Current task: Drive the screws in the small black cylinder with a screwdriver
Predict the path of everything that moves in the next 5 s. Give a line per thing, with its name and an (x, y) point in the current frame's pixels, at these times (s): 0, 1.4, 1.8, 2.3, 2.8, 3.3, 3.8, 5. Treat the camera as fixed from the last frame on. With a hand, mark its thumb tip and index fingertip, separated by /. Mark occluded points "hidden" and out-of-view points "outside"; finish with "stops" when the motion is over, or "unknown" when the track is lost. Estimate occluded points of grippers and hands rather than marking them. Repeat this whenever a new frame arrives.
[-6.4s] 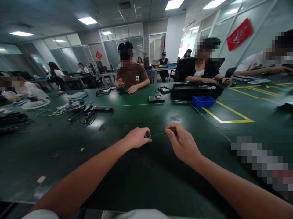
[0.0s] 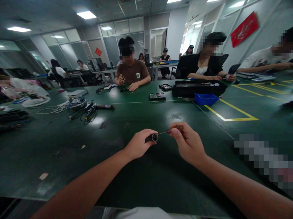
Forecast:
small black cylinder: (152, 138) (151, 138) (149, 135) stops
left hand: (156, 143)/(158, 134) (154, 143)/(157, 134) (153, 140)/(155, 131) stops
right hand: (172, 129)/(169, 127) (167, 131)/(163, 129) (166, 134)/(161, 129) (167, 132)/(162, 126) (170, 125)/(166, 127) (170, 125)/(168, 127) (169, 126)/(167, 129) (170, 126)/(168, 126)

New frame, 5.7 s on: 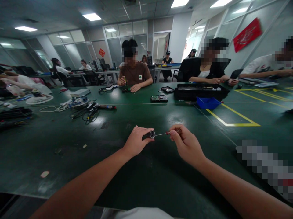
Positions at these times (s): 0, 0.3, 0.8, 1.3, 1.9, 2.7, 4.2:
small red-handled screwdriver: (168, 133) (167, 133) (167, 132) (165, 133) (169, 131) (168, 133) (174, 126)
left hand: (154, 139)/(155, 130) (153, 139)/(155, 130) (152, 140)/(155, 130) (152, 139)/(153, 130) (151, 139)/(152, 130) (152, 140)/(154, 131) (170, 144)/(168, 144)
right hand: (171, 131)/(169, 133) (170, 131)/(168, 133) (169, 128)/(167, 131) (167, 132)/(165, 132) (173, 129)/(170, 129) (170, 131)/(169, 132) (178, 126)/(176, 125)

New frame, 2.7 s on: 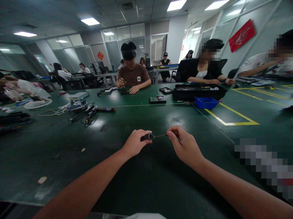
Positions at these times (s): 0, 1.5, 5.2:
small red-handled screwdriver: (167, 134) (173, 127) (169, 129)
left hand: (151, 141)/(153, 132) (169, 145)/(168, 145) unknown
right hand: (168, 132)/(167, 133) (176, 126)/(174, 126) (171, 129)/(169, 128)

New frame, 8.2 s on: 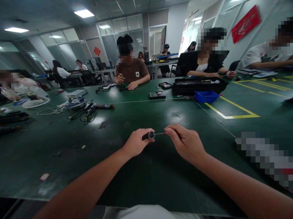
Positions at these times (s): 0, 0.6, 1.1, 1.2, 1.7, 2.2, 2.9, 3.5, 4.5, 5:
small red-handled screwdriver: (166, 133) (164, 133) (164, 132) (165, 132) (169, 125) (165, 130) (168, 128) (167, 130) (168, 129) (168, 128)
small black cylinder: (149, 135) (147, 133) (147, 133) (148, 134) (148, 132) (148, 133) (148, 133) (149, 134) (148, 133) (142, 127)
left hand: (154, 140)/(155, 133) (152, 138)/(153, 130) (152, 138)/(153, 129) (152, 138)/(153, 130) (153, 136)/(154, 128) (153, 138)/(153, 129) (154, 139)/(153, 129) (155, 140)/(154, 130) (153, 138)/(152, 130) (148, 127)/(147, 124)
right hand: (168, 130)/(164, 130) (167, 131)/(162, 123) (167, 129)/(165, 130) (168, 129)/(165, 129) (174, 119)/(170, 123) (167, 128)/(165, 128) (171, 126)/(169, 127) (170, 129)/(168, 129) (169, 127)/(168, 127) (170, 127)/(168, 127)

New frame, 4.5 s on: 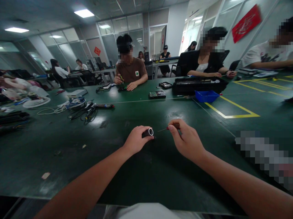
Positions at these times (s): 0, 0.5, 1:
small black cylinder: (148, 132) (142, 126) hidden
left hand: (153, 137)/(152, 129) (148, 127)/(148, 124) (156, 143)/(156, 136)

